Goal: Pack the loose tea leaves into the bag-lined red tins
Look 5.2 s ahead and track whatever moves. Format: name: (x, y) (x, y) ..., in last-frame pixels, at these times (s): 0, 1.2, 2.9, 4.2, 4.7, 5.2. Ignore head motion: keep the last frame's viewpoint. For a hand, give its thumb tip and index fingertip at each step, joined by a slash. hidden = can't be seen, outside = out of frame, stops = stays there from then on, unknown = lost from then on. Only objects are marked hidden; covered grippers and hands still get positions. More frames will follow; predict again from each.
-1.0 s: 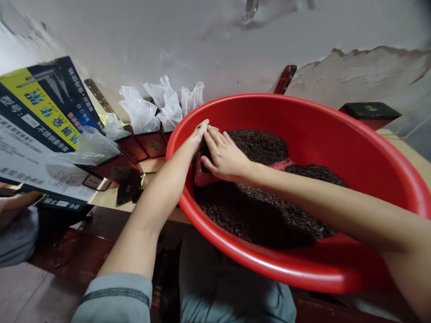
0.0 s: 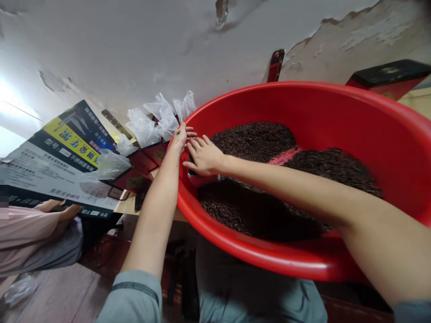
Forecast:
left hand: (184, 117)/(194, 128) (180, 117)/(192, 127) (204, 144)/(203, 147) (192, 146)/(190, 139) (192, 145)/(191, 138) (206, 141)/(201, 128)
right hand: (182, 161)/(188, 142) (184, 174)/(182, 154) (197, 141)/(191, 135) (191, 160)/(185, 123) (192, 160)/(186, 124) (203, 139)/(201, 132)

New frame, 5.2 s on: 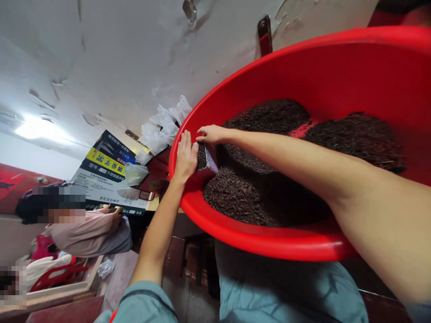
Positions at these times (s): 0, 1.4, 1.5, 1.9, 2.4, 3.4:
left hand: (196, 142)/(193, 130) (183, 138)/(183, 124) (172, 137)/(173, 125) (172, 137)/(185, 133) (169, 135)/(183, 136) (198, 149)/(187, 139)
right hand: (197, 139)/(197, 133) (215, 132)/(211, 130) (208, 134)/(202, 132) (193, 148)/(183, 149) (197, 153)/(190, 158) (196, 153)/(196, 140)

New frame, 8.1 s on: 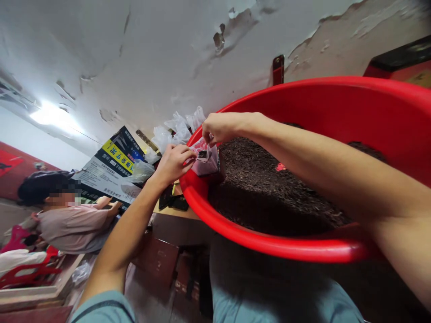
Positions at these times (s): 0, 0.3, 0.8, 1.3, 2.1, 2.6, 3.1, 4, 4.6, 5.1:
clear plastic liner bag: (205, 158) (205, 158) (202, 157) (201, 155) (200, 153) (200, 153) (202, 152) (201, 169) (203, 168) hidden
left hand: (193, 161)/(196, 158) (189, 161)/(192, 159) (183, 157)/(184, 162) (190, 148)/(189, 148) (180, 169)/(177, 165) (213, 178)/(202, 172) (204, 161)/(203, 152) (203, 179)/(191, 158) (211, 178)/(190, 158) (222, 169)/(192, 150)
right hand: (212, 145)/(210, 144) (206, 142)/(208, 139) (203, 128)/(207, 130) (210, 133)/(208, 133) (228, 121)/(220, 119) (227, 160)/(216, 156) (204, 171)/(194, 153) (201, 163)/(192, 156) (200, 164)/(202, 162) (196, 156)/(202, 155)

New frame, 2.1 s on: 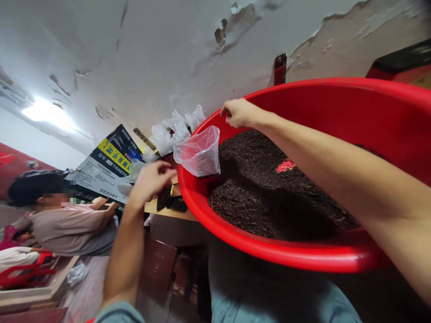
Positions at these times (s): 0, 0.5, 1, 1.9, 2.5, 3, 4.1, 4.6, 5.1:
red tea tin: (205, 172) (205, 172) (208, 170) (205, 177) (210, 177) (213, 176) (212, 185) (206, 198) (219, 188)
clear plastic liner bag: (199, 153) (199, 153) (202, 153) (201, 170) (203, 169) hidden (195, 173) (214, 182) (222, 173)
left hand: (179, 170)/(176, 167) (213, 179)/(202, 173) (204, 162)/(203, 153) (203, 181)/(190, 158) (211, 179)/(190, 158) (223, 171)/(191, 150) (223, 130)/(224, 127) unknown
right hand: (229, 121)/(221, 119) (227, 161)/(216, 156) (204, 172)/(193, 154) (200, 164)/(192, 156) (199, 165)/(201, 163) (195, 157)/(202, 155) (163, 176)/(198, 152) (194, 174)/(219, 164) (201, 163)/(212, 159)

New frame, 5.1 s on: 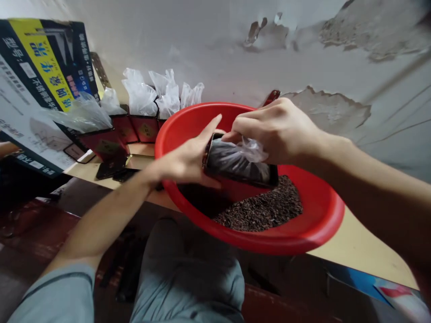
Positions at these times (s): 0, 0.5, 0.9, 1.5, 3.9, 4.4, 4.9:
red tea tin: (237, 172) (286, 155) (262, 185) (260, 184) hidden hidden (245, 179)
clear plastic liner bag: (241, 158) (290, 124) (287, 155) (262, 172) hidden hidden (246, 172)
black gold-speckled tin lid: hidden hidden hidden hidden (118, 167) (117, 166) (206, 137)
left hand: (227, 187)/(235, 122) (302, 170)/(280, 101) (256, 179)/(287, 130) (241, 196)/(256, 172) (117, 177)/(117, 161) (116, 177)/(118, 157) (197, 166)/(213, 107)
right hand: (222, 138)/(233, 140) (272, 98)/(289, 99) (268, 131)/(292, 142) (280, 175)/(276, 177) unknown

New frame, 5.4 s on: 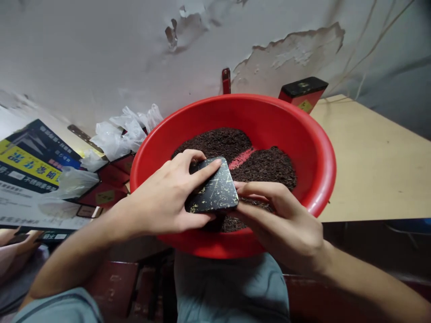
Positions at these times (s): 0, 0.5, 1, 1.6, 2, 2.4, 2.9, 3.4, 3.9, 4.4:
red tea tin: (217, 214) (221, 211) (207, 208) (188, 202) (195, 194) (198, 193) (203, 191) (201, 191) (203, 157) outside
black gold-speckled tin lid: (212, 187) (216, 190) (197, 194) (177, 192) (186, 184) (191, 180) (198, 179) (201, 180) (187, 147) hidden
left hand: (206, 214)/(225, 163) (210, 214)/(222, 168) (195, 217)/(201, 163) (183, 215)/(178, 165) (193, 210)/(189, 164) (195, 207)/(193, 157) (202, 200)/(199, 156) (198, 205)/(204, 158) (195, 172)/(199, 103) outside
right hand: (244, 211)/(227, 199) (223, 212)/(219, 172) (209, 223)/(196, 158) (190, 225)/(180, 159) (195, 218)/(189, 155) (195, 214)/(200, 146) (188, 209)/(196, 148) (192, 213)/(201, 151) unknown

